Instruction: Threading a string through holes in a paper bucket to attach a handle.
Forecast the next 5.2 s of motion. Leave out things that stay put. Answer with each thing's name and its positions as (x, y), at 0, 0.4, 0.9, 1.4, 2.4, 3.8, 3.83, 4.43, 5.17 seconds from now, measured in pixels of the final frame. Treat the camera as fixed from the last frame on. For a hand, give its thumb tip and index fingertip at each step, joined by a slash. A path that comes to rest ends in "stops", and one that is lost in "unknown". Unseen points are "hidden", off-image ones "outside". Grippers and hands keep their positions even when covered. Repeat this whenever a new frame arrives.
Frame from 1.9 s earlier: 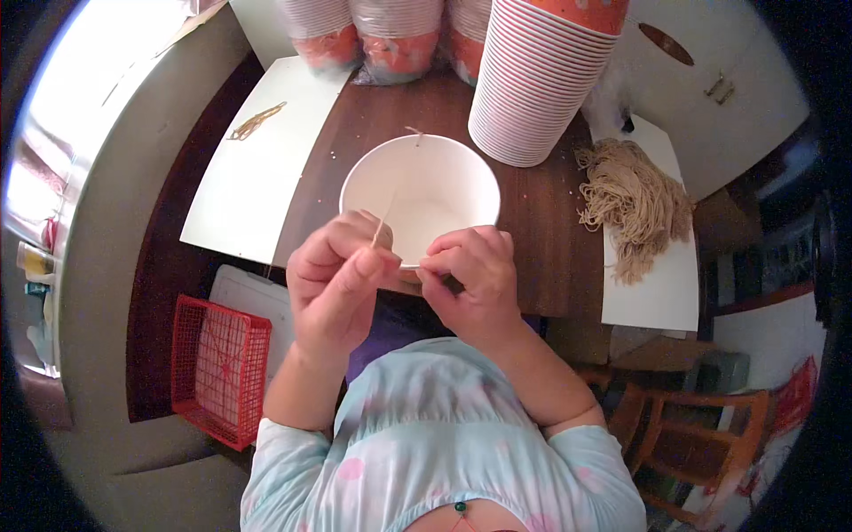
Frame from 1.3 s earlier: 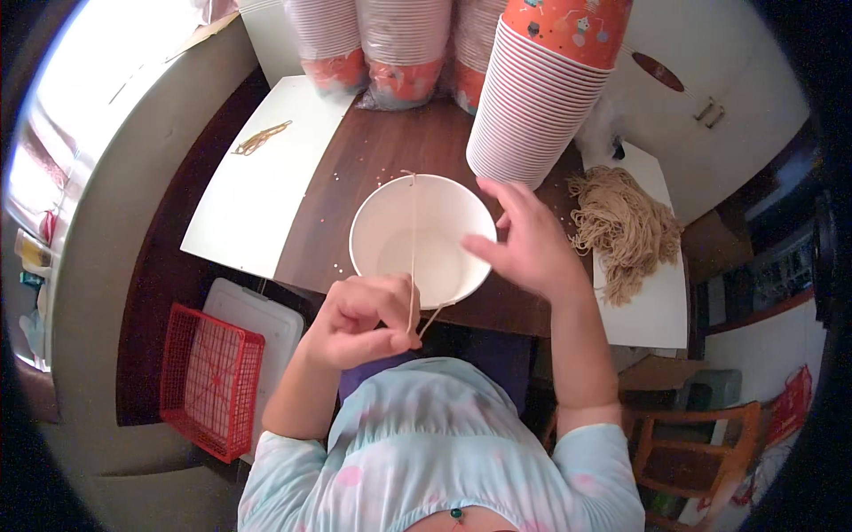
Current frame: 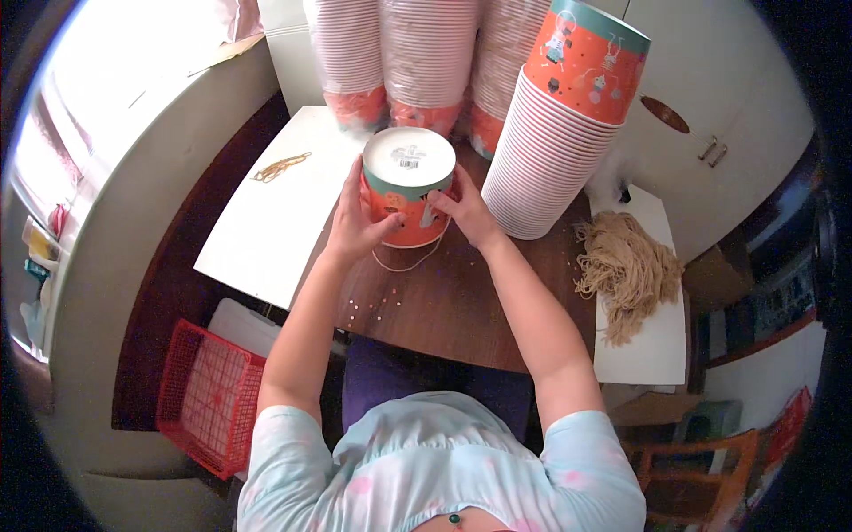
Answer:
orange paper bucket with white inside: (586, 64) (586, 64) (578, 60) (579, 59) (514, 272) (426, 285) (425, 287) (471, 311) (487, 310)
tan twine string: hidden hidden hidden hidden hidden hidden hidden (576, 284) (521, 269)
left hand: (410, 219)/(361, 156) (400, 210)/(354, 165) (525, 177)/(466, 105) (591, 129)/(506, 65) (453, 264)/(468, 239) (367, 276)/(376, 270) (367, 275)/(374, 269) (424, 271)/(418, 263) (492, 282)/(495, 251)
right hand: (427, 193)/(440, 159) (428, 211)/(441, 174) (591, 30)/(607, 8) (589, 24)/(602, 22) (572, 323)/(561, 303) (494, 364)/(497, 336) (513, 349)/(516, 328) (585, 288)/(586, 286) (542, 274)/(538, 268)

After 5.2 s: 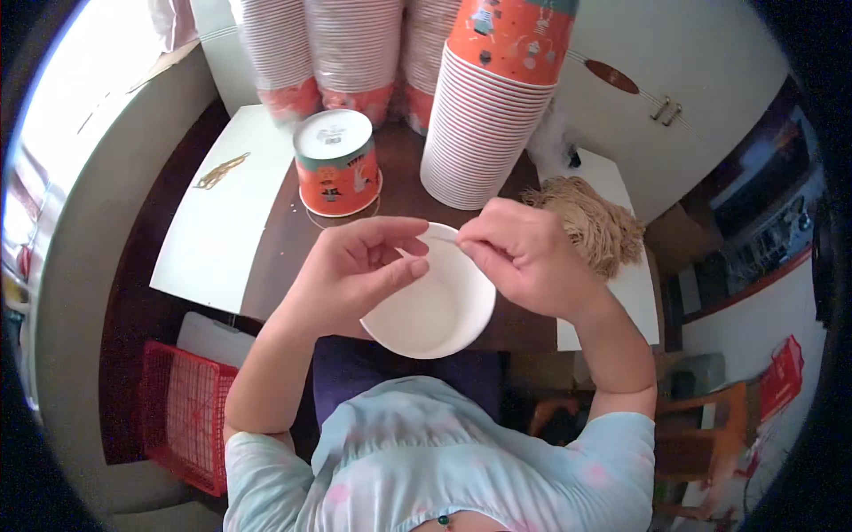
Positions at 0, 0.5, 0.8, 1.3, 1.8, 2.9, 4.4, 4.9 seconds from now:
orange paper bucket with white inside: (429, 293) (429, 293) (429, 293) (444, 295) (445, 296) (445, 291) (446, 293) (456, 283)
tan twine string: (450, 241) (412, 328) (416, 273) (421, 255) (409, 262) (409, 281) (402, 261) (407, 267)
left hand: (418, 258)/(421, 226) (395, 323)/(396, 322) (382, 276)/(383, 240) (390, 273)/(391, 255) (384, 263)/(390, 251) (398, 280)/(399, 285) (381, 265)/(386, 253) (387, 270)/(386, 267)
right hand: (474, 244)/(468, 238) (426, 335)/(423, 325) (427, 280)/(430, 269) (420, 261)/(423, 259) (417, 261)/(422, 259) (418, 284)/(421, 278) (403, 263)/(405, 262) (405, 277)/(409, 262)

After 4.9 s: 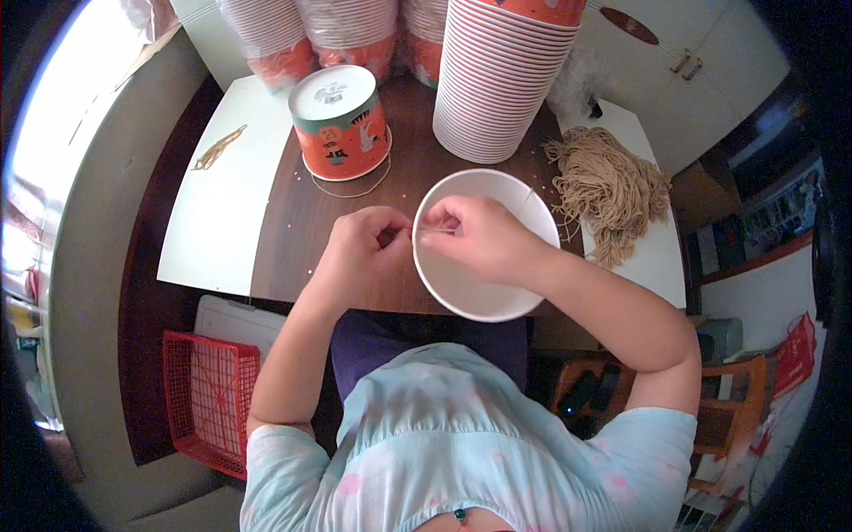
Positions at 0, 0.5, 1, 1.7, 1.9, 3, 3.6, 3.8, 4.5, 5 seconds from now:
orange paper bucket with white inside: (485, 246) (458, 211) (424, 201) (424, 201) (424, 201) (424, 201) (424, 201) (424, 201) (438, 189) (469, 233)
tan twine string: (429, 230) (436, 255) (423, 231) (409, 211) (408, 211) (443, 344) (446, 322) (447, 328) (485, 270) (472, 289)
left hand: (406, 235)/(406, 231) (384, 257)/(390, 258) (365, 258)/(372, 256) (365, 256)/(363, 228) (376, 257)/(370, 223) (437, 336)/(439, 325) (438, 325)/(432, 326) (438, 336)/(436, 333) (407, 245)/(372, 206) (391, 230)/(392, 216)
right hand: (427, 242)/(431, 225) (470, 287)/(481, 254) (443, 217)/(450, 213) (421, 199)/(429, 202) (418, 203)/(427, 208) (442, 348)/(416, 289) (459, 321)/(454, 314) (464, 329)/(458, 321) (421, 235)/(423, 230) (419, 225)/(420, 226)

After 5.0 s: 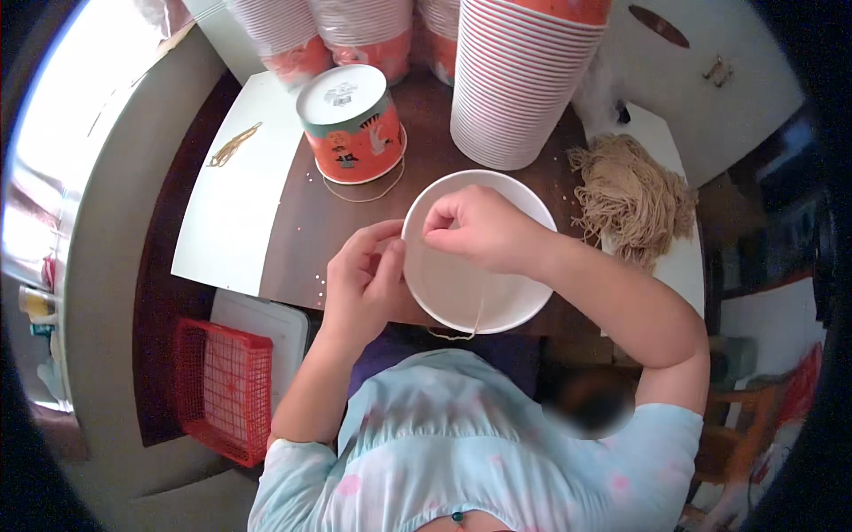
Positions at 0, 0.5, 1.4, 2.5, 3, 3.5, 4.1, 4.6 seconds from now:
orange paper bucket with white inside: (479, 251) (479, 253) (481, 252) (372, 213) stops
tan twine string: (479, 309) (479, 305) (479, 304) (409, 280) (416, 284) (407, 280) (399, 283) (390, 291)
left hand: (399, 243)/(402, 227) (390, 245)/(399, 235) (397, 248)/(401, 234) (385, 287)/(390, 283) (410, 293)/(402, 269) (407, 302)/(396, 259) (395, 300)/(378, 282) (381, 299)/(363, 289)
right hand: (429, 240)/(430, 240) (425, 239)/(427, 239) (418, 238)/(419, 238) (443, 291)/(436, 274) (412, 355)/(404, 350) (428, 298)/(417, 285) (405, 295)/(406, 287) (401, 293)/(384, 290)

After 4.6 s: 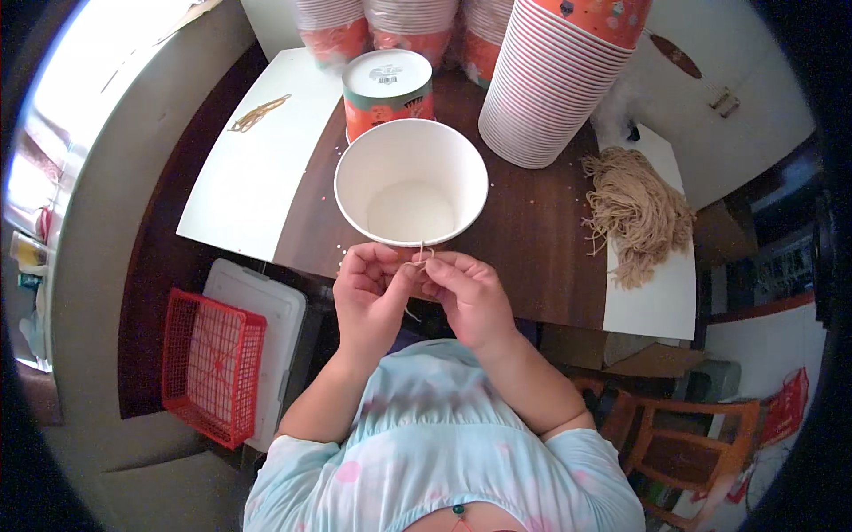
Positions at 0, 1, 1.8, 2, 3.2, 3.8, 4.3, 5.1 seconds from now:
left hand: (412, 266)/(394, 255) (411, 275)/(390, 254) (407, 273)/(405, 264) (413, 277)/(410, 260) (401, 282)/(396, 276) (400, 273)/(400, 273) (416, 266)/(414, 257) (410, 265)/(408, 277)
right hand: (430, 263)/(413, 260) (422, 271)/(424, 265) (429, 257)/(411, 257) (429, 257)/(411, 255) (441, 240)/(455, 242) (448, 237)/(462, 242) (422, 254)/(413, 257) (453, 240)/(462, 245)

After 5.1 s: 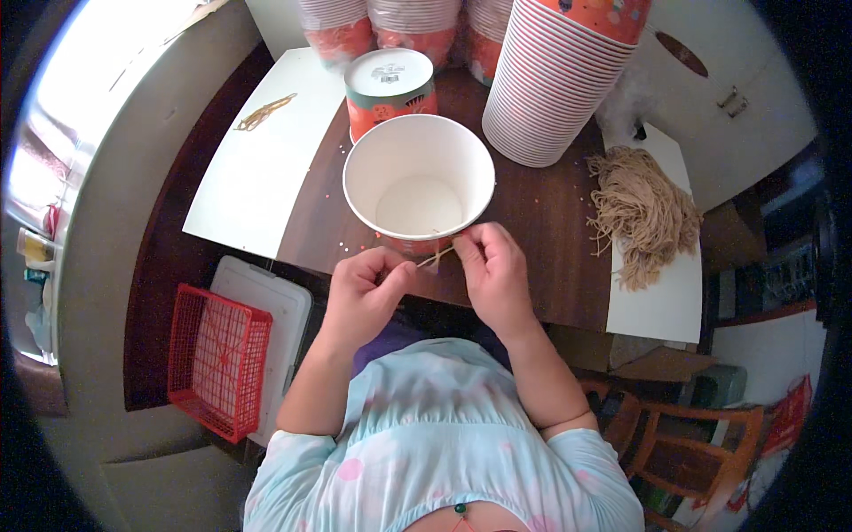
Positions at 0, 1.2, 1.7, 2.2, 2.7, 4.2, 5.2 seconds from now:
orange paper bucket with white inside: (418, 181) (415, 223) (413, 224) (449, 236) (503, 235) (503, 235) (460, 253)
tan twine string: (433, 258) (416, 299) (435, 287) (449, 262) (494, 221) (471, 183) (511, 288)
left hand: (410, 263)/(408, 275) (435, 334)/(435, 330) (428, 300)/(427, 301) (399, 263)/(401, 267) (480, 214)/(468, 217) (462, 179)/(463, 179) (427, 186)/(416, 184)
right hand: (453, 239)/(463, 244) (422, 316)/(433, 302) (429, 304)/(438, 296) (514, 264)/(520, 260) (517, 286)/(499, 167) (490, 187)/(482, 175) (512, 207)/(515, 205)

